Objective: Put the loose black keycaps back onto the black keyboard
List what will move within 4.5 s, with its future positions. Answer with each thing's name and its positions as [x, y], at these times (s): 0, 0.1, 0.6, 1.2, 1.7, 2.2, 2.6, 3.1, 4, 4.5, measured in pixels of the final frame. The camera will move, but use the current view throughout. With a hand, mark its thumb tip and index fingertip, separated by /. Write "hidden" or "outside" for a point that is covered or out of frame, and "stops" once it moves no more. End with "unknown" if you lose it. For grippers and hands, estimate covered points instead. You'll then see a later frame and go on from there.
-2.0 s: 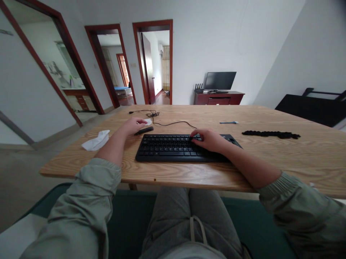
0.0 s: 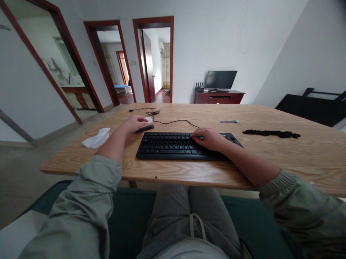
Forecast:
black keycap: hidden hidden hidden hidden hidden hidden [283, 137] [271, 136] [196, 138] [196, 138]
right hand: [194, 139]/[191, 139] [195, 139]/[191, 140] [194, 139]/[193, 141] [195, 139]/[191, 139] [200, 140]/[191, 140] [244, 125]/[237, 122] [289, 141]/[282, 138] [271, 139]/[269, 137] [199, 139]/[196, 139] [199, 139]/[196, 140]

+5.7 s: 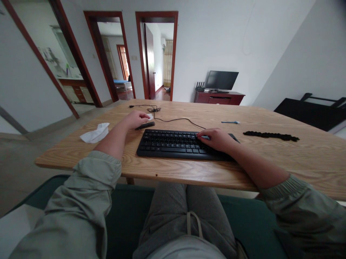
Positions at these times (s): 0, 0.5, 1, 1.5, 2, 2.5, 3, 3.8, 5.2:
black keycap: hidden hidden hidden hidden hidden hidden [280, 138] [282, 137] [154, 133]
left hand: [148, 121]/[150, 119] [148, 121]/[150, 120] [150, 122]/[150, 120] [152, 124]/[151, 123] [151, 124]/[152, 124] [153, 124]/[153, 124] [151, 123]/[152, 122] [154, 121]/[155, 120] [152, 134]/[156, 133]
right hand: [200, 139]/[197, 138] [201, 140]/[197, 139] [203, 140]/[197, 137] [201, 140]/[196, 138] [199, 139]/[196, 137] [244, 122]/[242, 121] [280, 140]/[280, 140] [280, 138]/[281, 138] [189, 124]/[188, 123]

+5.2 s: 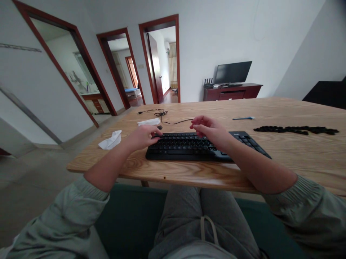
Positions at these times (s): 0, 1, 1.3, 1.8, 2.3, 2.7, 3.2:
left hand: [159, 138]/[163, 136] [158, 142]/[160, 142] [159, 143]/[160, 144] [159, 143]/[160, 144] [158, 142]/[159, 143] [159, 142]/[160, 140] [159, 143]/[162, 142]
right hand: [193, 126]/[193, 124] [229, 121]/[229, 121] [228, 123]/[228, 123] stops

